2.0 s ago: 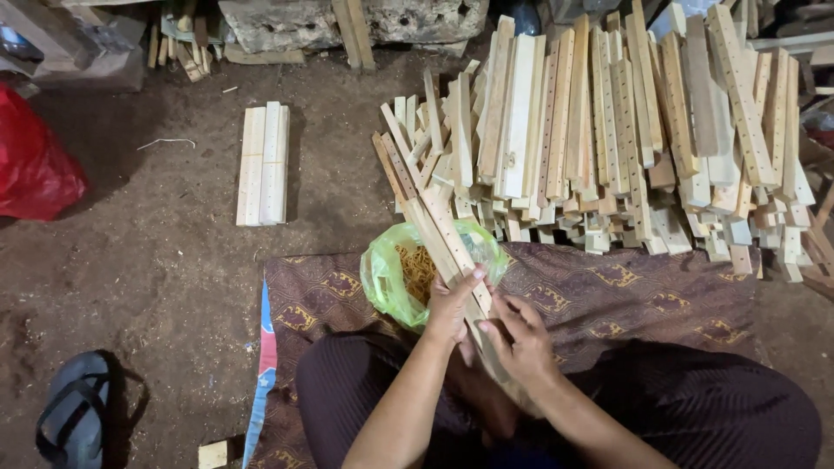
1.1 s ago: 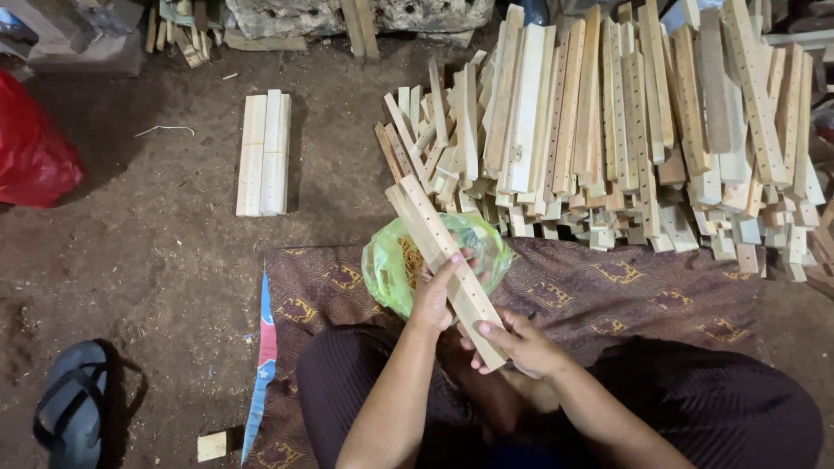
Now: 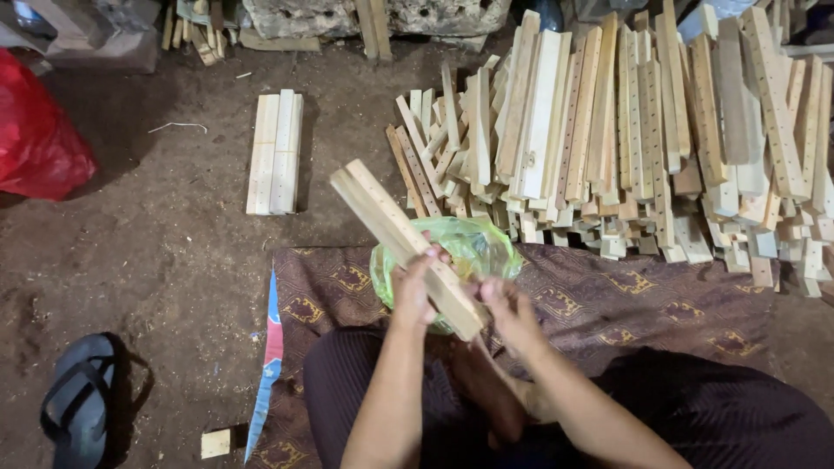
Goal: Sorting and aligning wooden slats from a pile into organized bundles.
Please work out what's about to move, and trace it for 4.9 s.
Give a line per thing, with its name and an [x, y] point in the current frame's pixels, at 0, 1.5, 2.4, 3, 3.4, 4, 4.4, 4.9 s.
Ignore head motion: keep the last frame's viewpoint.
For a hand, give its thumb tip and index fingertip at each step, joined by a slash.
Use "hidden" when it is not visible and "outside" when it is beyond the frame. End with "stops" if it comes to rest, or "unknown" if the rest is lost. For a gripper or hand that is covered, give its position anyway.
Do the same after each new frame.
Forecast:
bundle of tan wooden slats: [408, 250] [466, 275] [393, 265] [436, 284] [458, 274] [473, 302] [487, 303] [524, 274]
left hand: [436, 248]/[427, 233] [480, 303]/[476, 294] [424, 284]/[416, 273] [453, 296]/[444, 286] [481, 286]/[470, 278] [484, 325]/[480, 321] [497, 333]/[491, 319] [510, 353]/[512, 320]
right hand: [484, 279]/[477, 280] [486, 213]/[497, 169] [453, 246]/[451, 221] [456, 256]/[455, 269] [503, 225]/[497, 196] [468, 202]/[469, 178] [493, 184]/[482, 176] [574, 151]/[526, 157]

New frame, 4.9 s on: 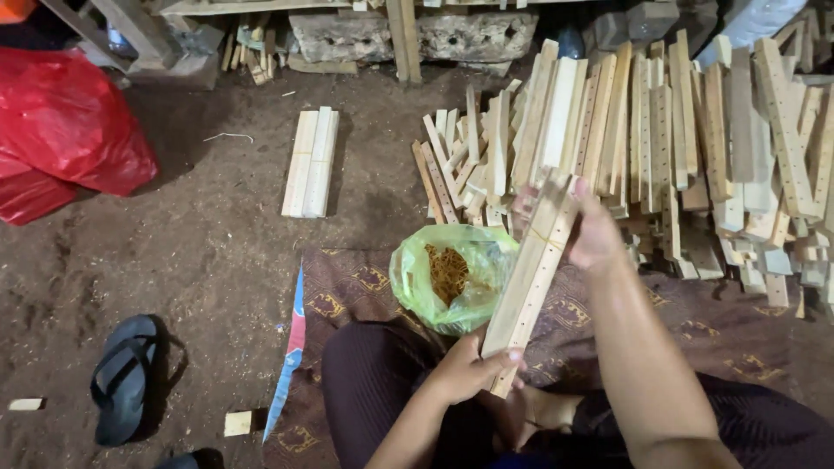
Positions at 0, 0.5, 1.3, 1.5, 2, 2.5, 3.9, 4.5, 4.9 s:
bundle of tan wooden slats: [532, 281] [529, 288] [510, 279] [506, 272] [510, 279] [517, 285] [351, 169] [339, 158] [335, 160]
left hand: [516, 356]/[520, 327] [516, 355]/[519, 334] [512, 341]/[512, 337] [513, 337]/[510, 334] [513, 340]/[515, 336] [517, 349]/[515, 325] [335, 227]/[332, 234] [338, 218]/[321, 222] [337, 219]/[322, 217]
right hand: [582, 168]/[537, 173] [536, 240]/[518, 236] [527, 266]/[492, 266] [507, 284]/[485, 281] [510, 276]/[504, 272] [510, 261]/[526, 249] [350, 174]/[370, 171] [344, 176]/[356, 159] [341, 191]/[351, 169]

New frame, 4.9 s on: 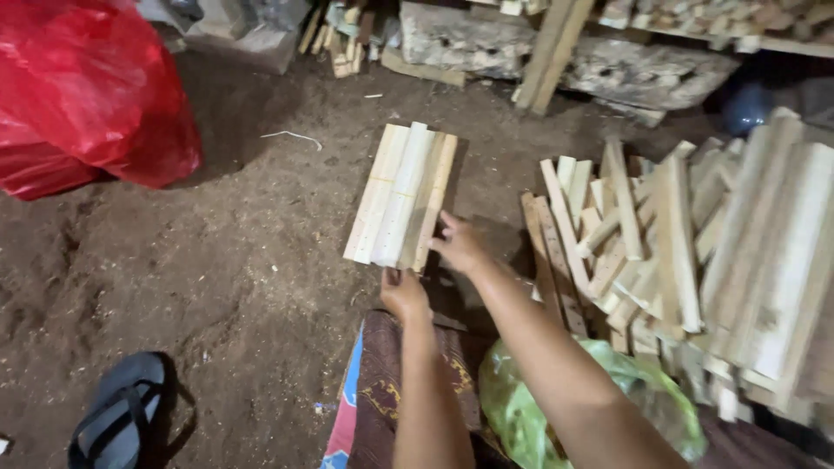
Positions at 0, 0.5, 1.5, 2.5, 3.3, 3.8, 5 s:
bundle of pale wooden slats: [795, 258] [795, 258] [680, 341] [731, 408] [726, 419] [711, 411] [748, 426]
left hand: [412, 274]/[392, 265] [606, 316]/[598, 298] [723, 413]/[712, 400] outside outside outside outside
right hand: [428, 244]/[443, 213] [762, 384]/[786, 368] [798, 383]/[822, 373] outside outside outside outside

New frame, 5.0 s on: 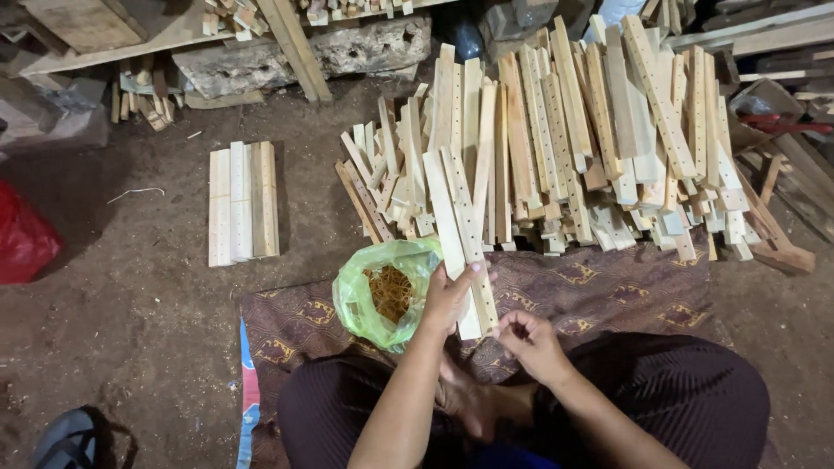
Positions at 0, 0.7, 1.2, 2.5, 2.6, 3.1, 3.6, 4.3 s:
bundle of pale wooden slats: [451, 245] [427, 220] [437, 171] [455, 272] [453, 270] [446, 268] [439, 275] [432, 280]
pale slat with drilled holes: [469, 240] [446, 202] [459, 166] [455, 152] stops
left hand: [481, 263]/[471, 261] [461, 251]/[443, 243] [462, 201]/[441, 196] [482, 292]/[468, 290] [483, 297]/[465, 291] [472, 292]/[458, 282] [467, 296]/[459, 278] [440, 267]/[431, 261]
right hand: [498, 334]/[497, 330] [472, 239]/[495, 227] [504, 224]/[515, 232] [511, 324]/[509, 322] [506, 321]/[508, 303] [483, 338]/[490, 298] [486, 348]/[485, 309] [498, 363]/[495, 303]

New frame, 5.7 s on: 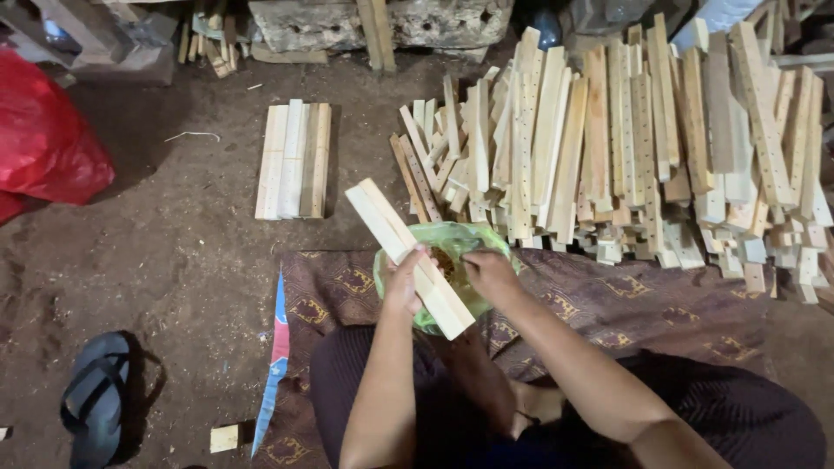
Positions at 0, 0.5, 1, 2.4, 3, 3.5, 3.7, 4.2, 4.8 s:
bundle of pale wooden slats: [409, 259] [432, 266] [437, 267] [494, 318] [501, 313] [484, 278] [491, 278] [501, 285] [503, 314]
left hand: [419, 245]/[406, 244] [448, 259]/[436, 254] [451, 263]/[437, 256] [513, 332]/[505, 319] [519, 332]/[510, 316] [504, 283]/[488, 276] [517, 285]/[503, 272] [525, 305]/[511, 285] [519, 331]/[510, 315]
right hand: [466, 264]/[460, 263] [463, 258]/[456, 253] [468, 248]/[465, 248] [523, 229]/[509, 198] [540, 222]/[521, 242] [546, 237]/[533, 215] [513, 214]/[526, 190] [516, 191]/[530, 165] [518, 209]/[515, 193]

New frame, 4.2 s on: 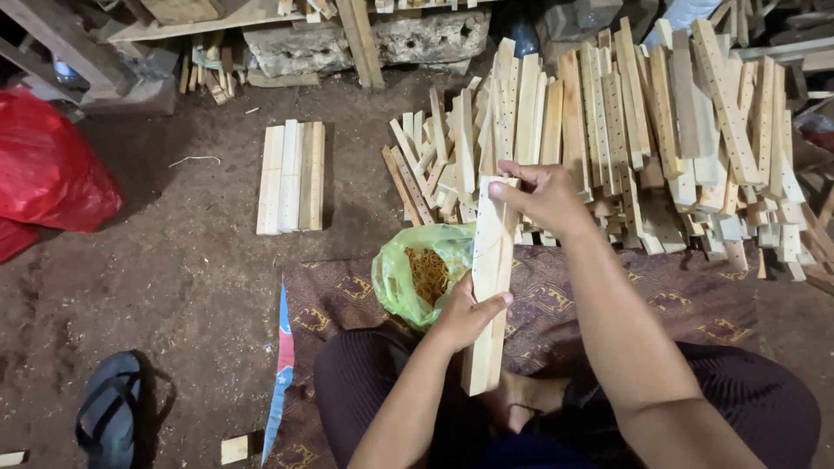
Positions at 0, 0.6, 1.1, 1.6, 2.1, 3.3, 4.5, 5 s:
bundle of pale wooden slats: [490, 284] [494, 312] [492, 319] [503, 284] [493, 271] [481, 265] [482, 282] [478, 289]
left hand: [514, 302]/[501, 284] [510, 328]/[502, 314] [513, 331]/[506, 322] [498, 368]/[521, 337] [482, 351]/[512, 322] [497, 302]/[492, 307] [496, 319]/[481, 301] [489, 316]/[483, 310]
right hand: [498, 193]/[510, 169] [502, 211]/[499, 197] [529, 197]/[511, 198] [508, 192]/[492, 182] [496, 212]/[476, 217] [473, 247]/[467, 240] [464, 179]/[462, 151] [448, 203]/[455, 186]

